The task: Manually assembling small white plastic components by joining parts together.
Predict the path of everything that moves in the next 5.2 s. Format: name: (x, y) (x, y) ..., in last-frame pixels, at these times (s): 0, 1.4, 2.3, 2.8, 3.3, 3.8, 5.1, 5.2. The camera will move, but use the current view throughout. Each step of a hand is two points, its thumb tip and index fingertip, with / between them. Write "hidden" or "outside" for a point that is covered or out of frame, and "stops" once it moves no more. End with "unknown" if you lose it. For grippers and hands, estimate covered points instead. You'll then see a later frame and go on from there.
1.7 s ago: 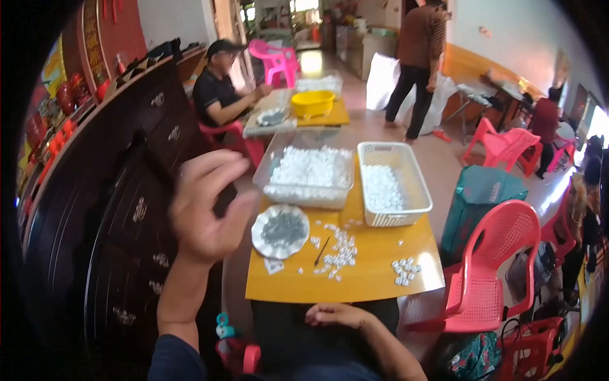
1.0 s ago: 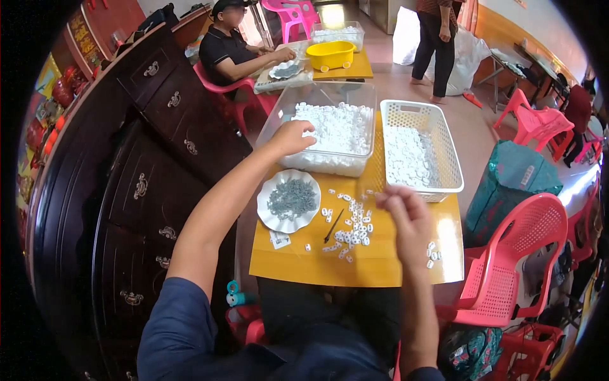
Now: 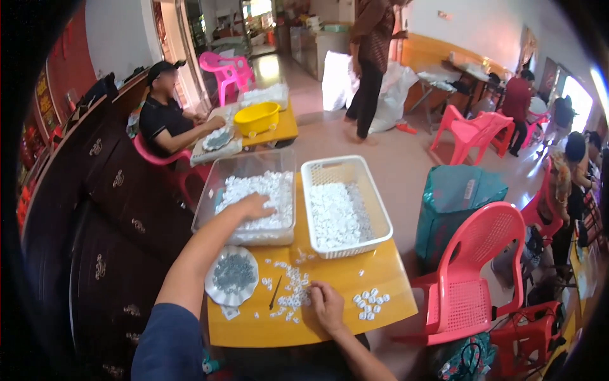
handful of small white plastic parts: (259, 204) (260, 187) (256, 191) (311, 287) (316, 290) (315, 293) (308, 284) (306, 284)
left hand: (274, 216)/(267, 200) (265, 188)/(259, 185) (263, 194)/(259, 189) (315, 287)/(309, 284) (312, 287)/(310, 279) (303, 291)/(310, 282) (312, 313)/(314, 295) (314, 315)/(315, 298)
right hand: (315, 288)/(315, 284) (318, 285)/(317, 282) (337, 281)/(332, 277) (333, 286)/(331, 276) (328, 287)/(327, 276) (335, 284)/(332, 274) (335, 301)/(333, 289) (335, 301)/(333, 289)

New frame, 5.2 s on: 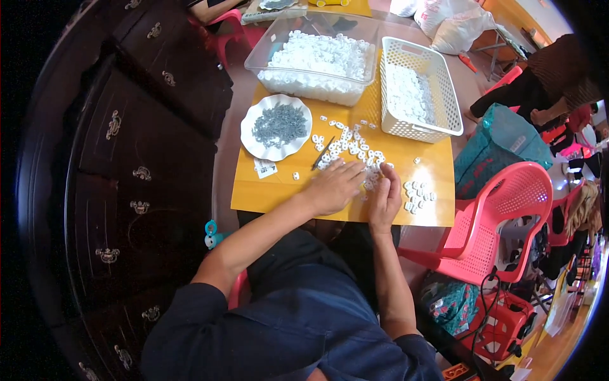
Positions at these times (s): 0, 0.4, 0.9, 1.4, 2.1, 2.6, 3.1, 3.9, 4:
handful of small white plastic parts: (356, 154) (347, 163) (347, 155) (350, 155) (344, 152) (344, 154) (348, 157) (351, 163) (351, 163)
left hand: (357, 191)/(364, 171) (299, 143)/(300, 130) (277, 140)/(277, 130) (277, 134)/(278, 128) (275, 135)/(278, 128) (278, 131)/(279, 129) (277, 128)/(278, 125) (291, 125)/(292, 122) (298, 125)/(299, 122)
right hand: (386, 179)/(385, 167) (381, 179)/(381, 168) (343, 185)/(347, 169) (341, 186)/(346, 173) (334, 176)/(350, 156) (338, 178)/(345, 165) (345, 178)/(357, 163) (297, 235)/(294, 241) (297, 234)/(294, 239)

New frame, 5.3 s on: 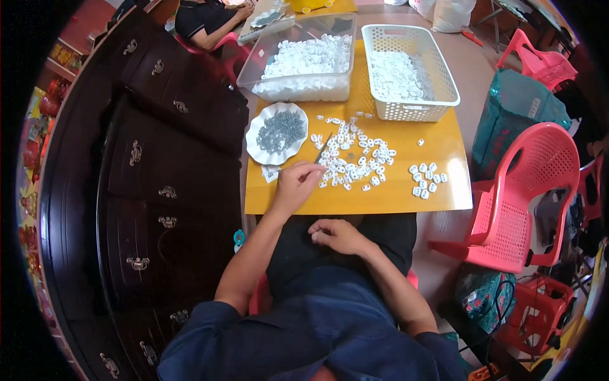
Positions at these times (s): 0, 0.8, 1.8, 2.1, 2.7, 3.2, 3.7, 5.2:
small white plastic shell: hidden (367, 182) (341, 211) (343, 213) (341, 213) (344, 210) stops
left hand: (318, 173)/(322, 172) (310, 201)/(314, 197) (328, 213)/(334, 207) (337, 212)/(339, 210) (337, 213)/(342, 209) (334, 210)/(337, 200) stops
right hand: (314, 237)/(311, 234) (372, 187)/(373, 183) (345, 211)/(344, 207) (345, 212)/(343, 207) (347, 209)/(340, 210) (346, 210)/(343, 207) stops

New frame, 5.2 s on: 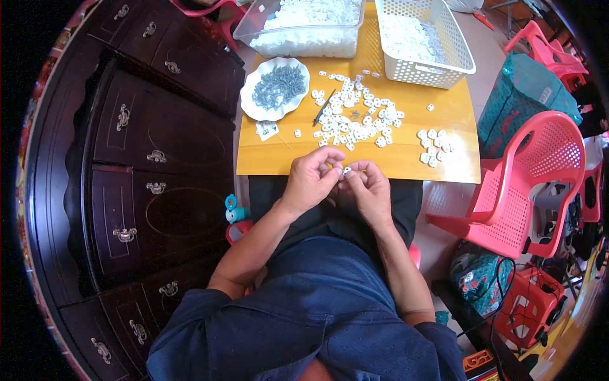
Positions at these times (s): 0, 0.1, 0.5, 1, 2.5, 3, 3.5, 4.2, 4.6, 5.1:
small white plastic shell: (347, 170) (348, 170) (349, 171) (372, 160) (360, 165) (356, 166) (353, 167) (358, 168) (361, 168) (385, 168)
small white plastic shell: hidden hidden hidden (353, 135) (349, 159) (349, 162) (350, 166) (357, 165) (360, 166) (384, 167)
left hand: (337, 167)/(341, 156) (340, 169)/(344, 158) (343, 170)/(348, 158) (352, 140)/(355, 131) (344, 162)/(352, 152) (341, 167)/(351, 156) (347, 169)/(358, 159) (358, 172)/(361, 157) (360, 171)/(365, 158) (385, 172)/(391, 159)
right hand: (349, 172)/(348, 169) (349, 172)/(349, 169) (351, 172)/(350, 170) (375, 161)/(374, 156) (363, 166)/(359, 161) (359, 168)/(356, 163) (356, 169)/(352, 166) (370, 163)/(360, 164) (371, 163)/(361, 165) (396, 162)/(385, 161)

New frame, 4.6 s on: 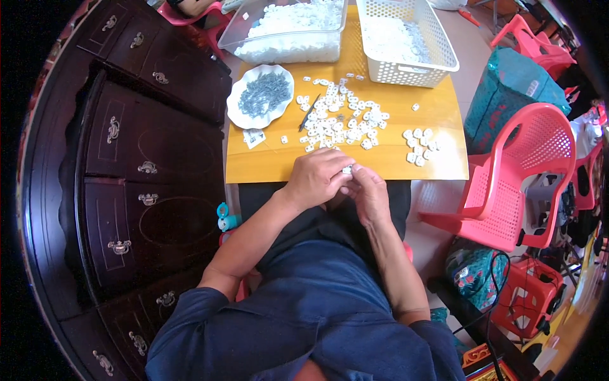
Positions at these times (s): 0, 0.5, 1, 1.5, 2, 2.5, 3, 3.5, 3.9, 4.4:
small white plastic shell: (347, 171) (371, 170) (413, 201) hidden hidden hidden hidden hidden hidden hidden
small white plastic shell: (346, 170) (370, 169) (413, 201) hidden hidden hidden hidden hidden hidden hidden
bunch of assembled white plastic components: (420, 146) (420, 146) (421, 147) (424, 149) (415, 188) (429, 159) (444, 126) (456, 89) hidden hidden
left hand: (347, 174)/(350, 161) (372, 174)/(376, 161) (410, 182)/(422, 149) (407, 216)/(424, 191) (427, 174)/(442, 145) (424, 199)/(439, 175) (417, 217)/(434, 201) (365, 218)/(372, 208) (284, 185)/(291, 179) (237, 149)/(244, 147)
right hand: (357, 166)/(347, 168) (381, 164)/(371, 163) (430, 192)/(416, 186) (429, 183)/(417, 171) (425, 179)/(416, 169) (428, 179)/(420, 169) (431, 194)/(423, 185) (480, 82)/(462, 68) (470, 100)/(473, 90) (462, 131)/(463, 134)

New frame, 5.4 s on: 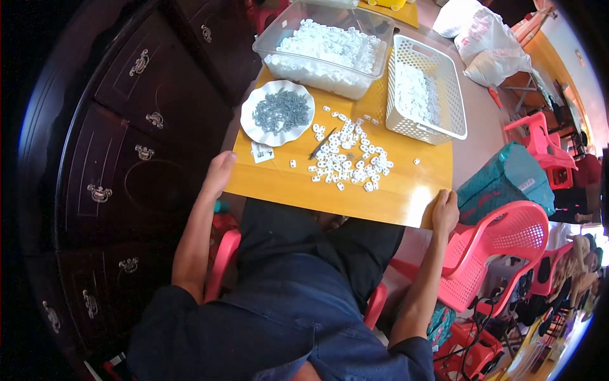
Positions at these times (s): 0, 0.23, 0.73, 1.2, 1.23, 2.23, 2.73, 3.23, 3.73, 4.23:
handful of small white plastic parts: (349, 155) (349, 155) (360, 153) (362, 155) (363, 154) (355, 157) stops
left hand: (233, 154)/(239, 156) (238, 146)/(238, 136) (355, 181)/(363, 162) (355, 179)/(359, 164) (358, 177)/(362, 163) (363, 154)/(362, 152) (327, 193)/(328, 191) (332, 197)/(334, 194) (339, 195)/(338, 194) (354, 189)/(353, 188)
right hand: (447, 191)/(449, 192) (451, 194)/(460, 189) (352, 217)/(351, 211) (353, 214)/(352, 207) (353, 213)/(353, 206) (318, 311)/(285, 261) (352, 217)/(350, 212) (374, 188)/(378, 184) (374, 192)/(378, 193) (379, 195)/(381, 193)

